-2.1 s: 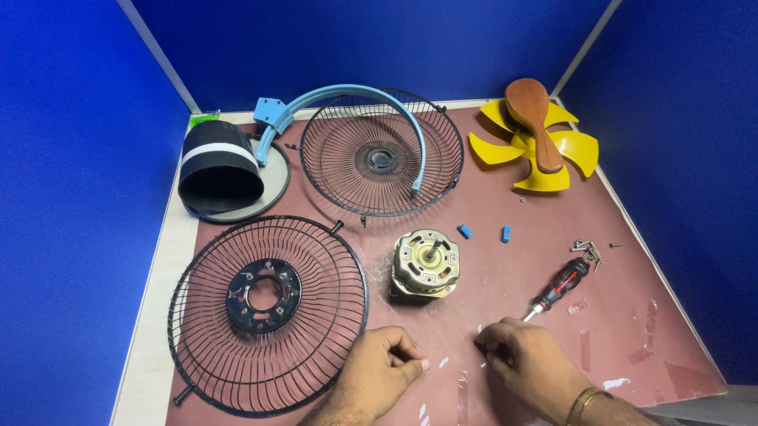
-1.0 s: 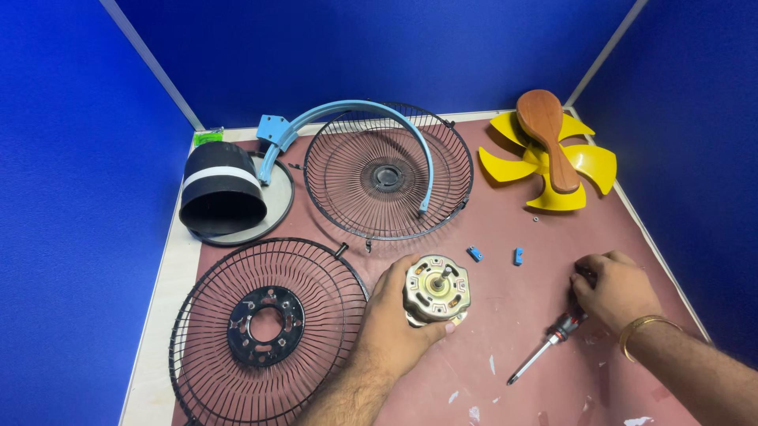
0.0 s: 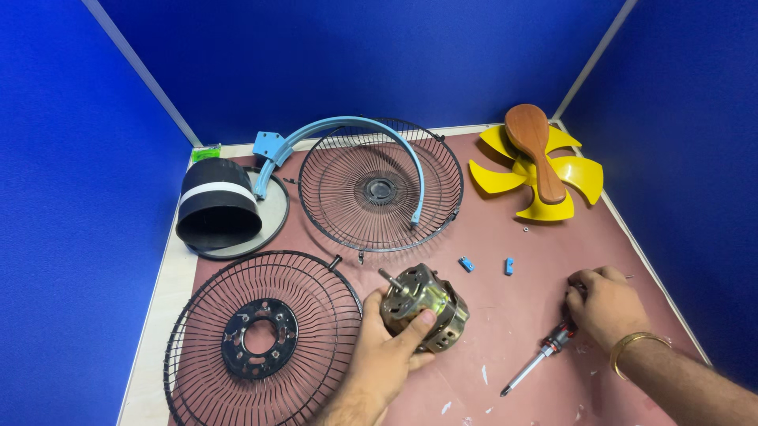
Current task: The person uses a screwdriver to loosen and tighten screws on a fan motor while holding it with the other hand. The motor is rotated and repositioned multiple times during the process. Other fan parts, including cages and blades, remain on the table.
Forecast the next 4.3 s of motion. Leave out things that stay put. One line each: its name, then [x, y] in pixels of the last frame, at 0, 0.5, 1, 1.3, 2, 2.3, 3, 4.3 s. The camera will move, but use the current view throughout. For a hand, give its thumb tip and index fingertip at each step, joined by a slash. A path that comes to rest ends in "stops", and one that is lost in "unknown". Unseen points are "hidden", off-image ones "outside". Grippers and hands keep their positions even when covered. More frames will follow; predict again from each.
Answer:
metal fan motor: [424, 308] [405, 289] [390, 288] [408, 303] [427, 335] [430, 342] [434, 302] [395, 324]
long silver screw: hidden hidden hidden hidden [487, 278] [463, 287] [489, 255] [485, 282]
left hand: [427, 311]/[391, 291] [355, 284]/[419, 288] [338, 288]/[416, 282] [355, 291]/[434, 303] [386, 310]/[443, 338] [393, 322]/[436, 334] [441, 363]/[419, 251] [262, 284]/[433, 256]
right hand: [573, 291]/[575, 281] [577, 291]/[576, 281] [578, 292]/[578, 291] [580, 288]/[576, 283] [502, 286]/[503, 276] [476, 292]/[475, 279] [511, 267]/[503, 243] [531, 307]/[551, 280]

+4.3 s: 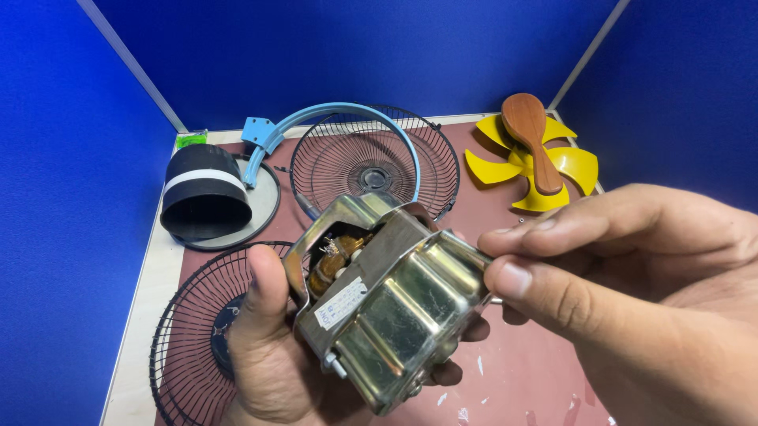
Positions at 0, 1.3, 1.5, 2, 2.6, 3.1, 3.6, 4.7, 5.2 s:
metal fan motor: [385, 302] [417, 263] [422, 269] [408, 285] [442, 321] [430, 344] [408, 337] [435, 345] [431, 341]
long silver screw: [476, 252] hidden hidden [612, 178] [586, 201] hidden hidden hidden hidden
left hand: [246, 250]/[423, 230] [347, 184]/[423, 213] [357, 190]/[427, 206] [494, 372]/[408, 160] unknown
right hand: [522, 276]/[543, 248] [541, 220]/[538, 209] [548, 225]/[540, 214] [696, 167]/[720, 138] [647, 193]/[662, 164] [560, 250]/[541, 224] [527, 291]/[514, 263] [480, 304]/[466, 285] [538, 310]/[535, 279]

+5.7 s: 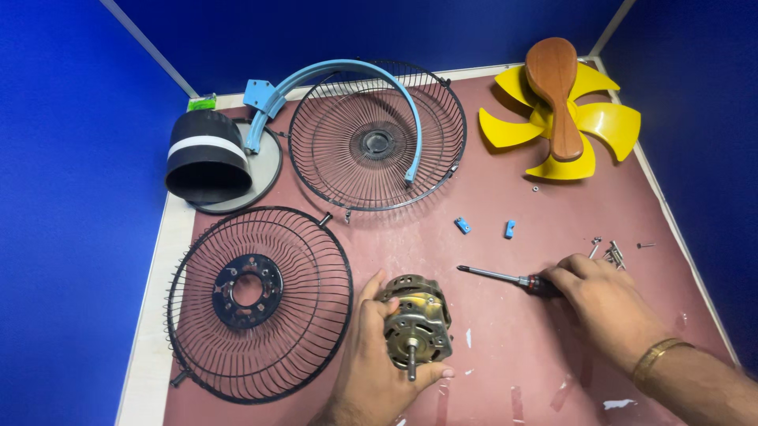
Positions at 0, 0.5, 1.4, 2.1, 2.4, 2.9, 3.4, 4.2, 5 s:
metal fan motor: [415, 322] [425, 338] [417, 317] [423, 322] [428, 321] [415, 303] [409, 303] [387, 275] [412, 300]
red and black screwdriver: [532, 283] [577, 354] [500, 220] [459, 418] outside outside outside outside [576, 417]
left hand: [452, 375]/[392, 297] [436, 391]/[429, 302] [440, 356]/[404, 272] [442, 359]/[401, 276] [441, 359]/[416, 277] [420, 326]/[415, 265] [428, 325]/[377, 254] [397, 290]/[364, 237] [404, 290]/[407, 276]
right hand: [564, 305]/[542, 274] [593, 382]/[603, 357] [550, 212]/[545, 193] [551, 372]/[550, 359] [540, 374]/[540, 350] [573, 384]/[556, 343] [561, 367]/[554, 329] stops

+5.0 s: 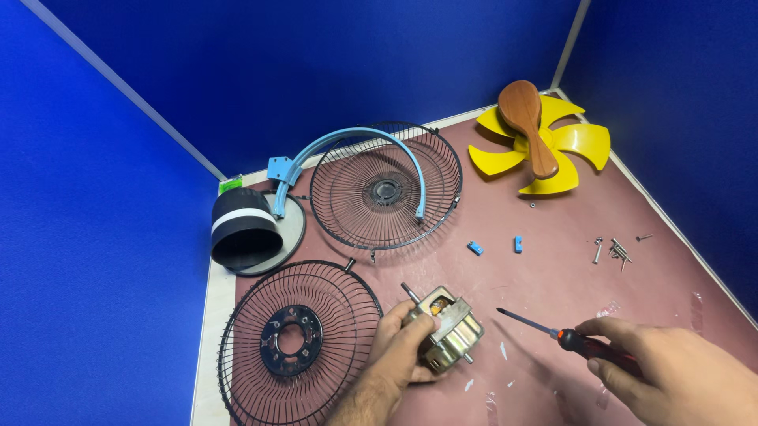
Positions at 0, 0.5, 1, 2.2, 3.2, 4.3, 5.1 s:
metal fan motor: [443, 330] [440, 324] [447, 328] [452, 333] [456, 333] [450, 315] [442, 294]
red and black screwdriver: [560, 336] [548, 337] [552, 345] [528, 331] [519, 328] [509, 308] [491, 299]
left hand: [434, 321]/[434, 309] [452, 361]/[427, 296] [460, 367]/[429, 298] [466, 382]/[438, 306] [458, 389]/[452, 304] [453, 363]/[448, 288] [438, 341]/[437, 263]
right hand: [595, 365]/[582, 335] [583, 371]/[568, 334] [588, 378]/[567, 337] [558, 345]/[547, 340] [551, 341]/[539, 310] [546, 318]/[541, 297] [516, 306]/[536, 298]

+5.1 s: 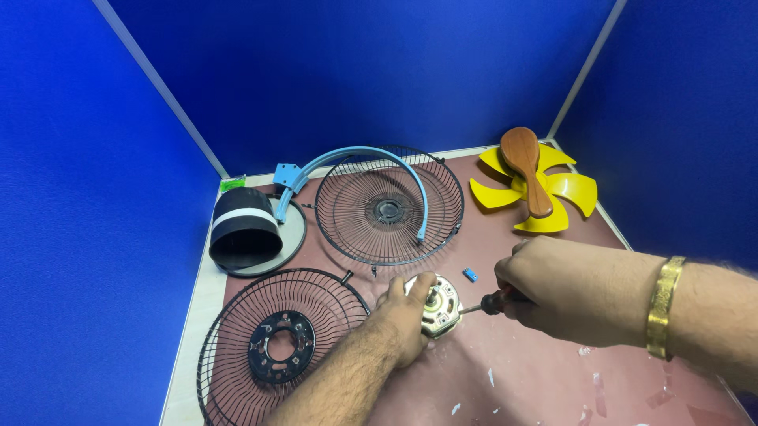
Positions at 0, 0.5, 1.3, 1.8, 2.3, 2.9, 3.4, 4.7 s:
red and black screwdriver: [487, 305] [484, 300] [493, 296] [489, 293] [488, 288] [475, 291] [482, 290] [487, 292]
right hand: [509, 312]/[527, 308] [497, 290]/[520, 272] [527, 277]/[547, 271] [507, 244]/[548, 269] [518, 250]/[550, 255] [485, 238]/[477, 257] [531, 254]/[502, 251] [516, 240]/[513, 268]

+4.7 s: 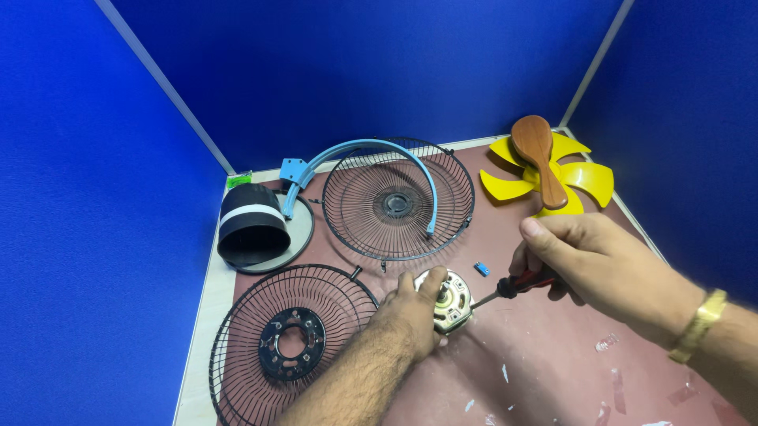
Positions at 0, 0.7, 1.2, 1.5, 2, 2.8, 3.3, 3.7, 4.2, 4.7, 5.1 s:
left hand: [443, 347]/[443, 269] [441, 350]/[440, 272] [443, 352]/[440, 272] [443, 352]/[440, 272] [443, 352]/[438, 273] outside unknown
right hand: [532, 236]/[529, 266] [550, 237]/[540, 233] [532, 250]/[534, 233] [532, 243]/[546, 252] [550, 273]/[564, 267] [523, 265]/[532, 245] [527, 253]/[549, 248] [517, 247]/[536, 237] [489, 244]/[520, 239] [509, 254]/[522, 231] [525, 270]/[543, 265]

